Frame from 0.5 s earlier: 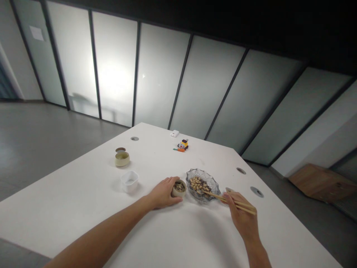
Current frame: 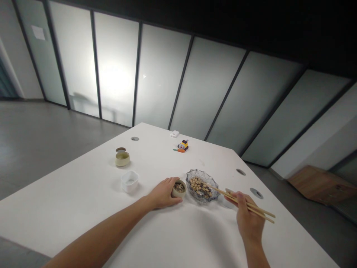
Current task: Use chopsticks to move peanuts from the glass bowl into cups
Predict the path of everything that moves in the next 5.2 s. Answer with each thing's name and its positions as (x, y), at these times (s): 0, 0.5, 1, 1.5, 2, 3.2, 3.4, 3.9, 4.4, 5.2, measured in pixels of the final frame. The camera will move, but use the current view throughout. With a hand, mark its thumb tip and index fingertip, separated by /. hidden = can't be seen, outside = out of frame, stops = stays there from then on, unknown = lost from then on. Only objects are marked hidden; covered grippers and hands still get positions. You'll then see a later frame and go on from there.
pair of wooden chopsticks: (239, 200) (232, 200) (226, 201) (229, 201) (226, 201) (224, 202) (233, 200) (228, 202) (228, 203) (224, 200)

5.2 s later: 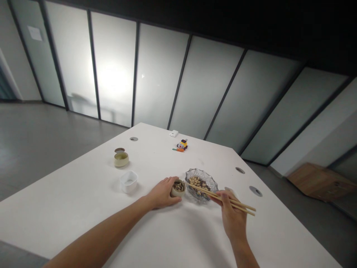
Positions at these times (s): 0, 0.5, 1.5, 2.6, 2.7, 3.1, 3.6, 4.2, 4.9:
pair of wooden chopsticks: (221, 198) (229, 198) (221, 197) (217, 197) (217, 197) (217, 198) (224, 197) (215, 197) (214, 197)
right hand: (223, 192)/(217, 195) (231, 191)/(225, 193) (219, 192)/(216, 193) (213, 195)/(210, 197) (213, 195)/(210, 197) (213, 195)/(210, 197) (224, 193)/(218, 194) (211, 193)/(208, 193) (210, 194)/(206, 193)

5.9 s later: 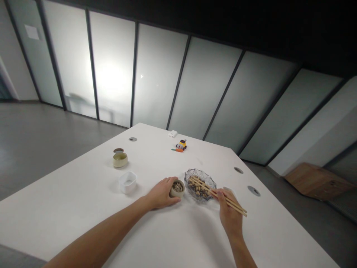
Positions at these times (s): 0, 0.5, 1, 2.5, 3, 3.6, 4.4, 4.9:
pair of wooden chopsticks: (219, 195) (227, 196) (218, 196) (228, 196) (225, 182) (230, 184) (232, 184) (218, 184)
right hand: (219, 192)/(214, 193) (228, 191)/(221, 192) (213, 191)/(209, 190) (232, 191)/(224, 191) (220, 171)/(218, 176) (225, 174)/(223, 182) (226, 175)/(223, 181) (217, 177)/(211, 182)

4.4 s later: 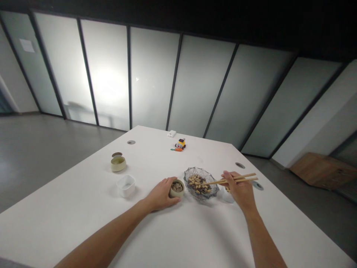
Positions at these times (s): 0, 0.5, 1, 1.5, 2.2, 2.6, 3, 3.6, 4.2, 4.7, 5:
pair of wooden chopsticks: (230, 180) (214, 181) (224, 185) (223, 185) (225, 185) (233, 182) (231, 183) (222, 186) (218, 186) (224, 184) (225, 185)
right hand: (223, 171)/(221, 178) (212, 174)/(208, 180) (217, 177)/(217, 183) (217, 178)/(218, 185) (219, 176)/(219, 184) (231, 172)/(228, 180) (231, 172)/(228, 181) (218, 177)/(216, 183) (211, 179)/(210, 185) (218, 177)/(217, 184) (217, 176)/(217, 185)

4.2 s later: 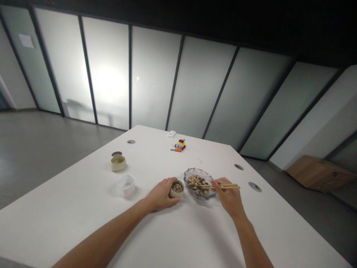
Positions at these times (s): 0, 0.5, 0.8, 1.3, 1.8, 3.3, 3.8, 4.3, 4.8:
pair of wooden chopsticks: (218, 187) (224, 185) (225, 186) (223, 187) (231, 184) (220, 184) (221, 185) (220, 182) (213, 186)
right hand: (212, 180)/(211, 186) (218, 178)/(217, 185) (218, 178)/(218, 186) (218, 178)/(217, 187) (226, 175)/(222, 183) (214, 179)/(211, 182) (216, 177)/(212, 181) (219, 176)/(213, 180) (207, 180)/(204, 185)

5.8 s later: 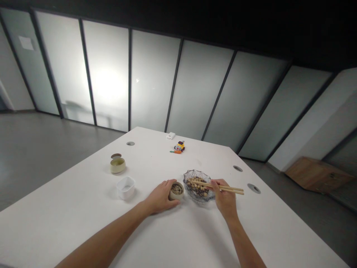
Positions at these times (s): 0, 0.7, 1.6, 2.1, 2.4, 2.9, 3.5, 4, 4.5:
pair of wooden chopsticks: (218, 187) (217, 187) (221, 187) (226, 188) (215, 188) (220, 185) (213, 188) (214, 188) (215, 185)
right hand: (211, 180)/(209, 184) (213, 181)/(212, 187) (216, 180)/(213, 186) (222, 180)/(218, 187) (210, 181)/(208, 188) (218, 179)/(215, 181) (208, 182)/(206, 188) (207, 182)/(205, 189) (213, 180)/(209, 184)

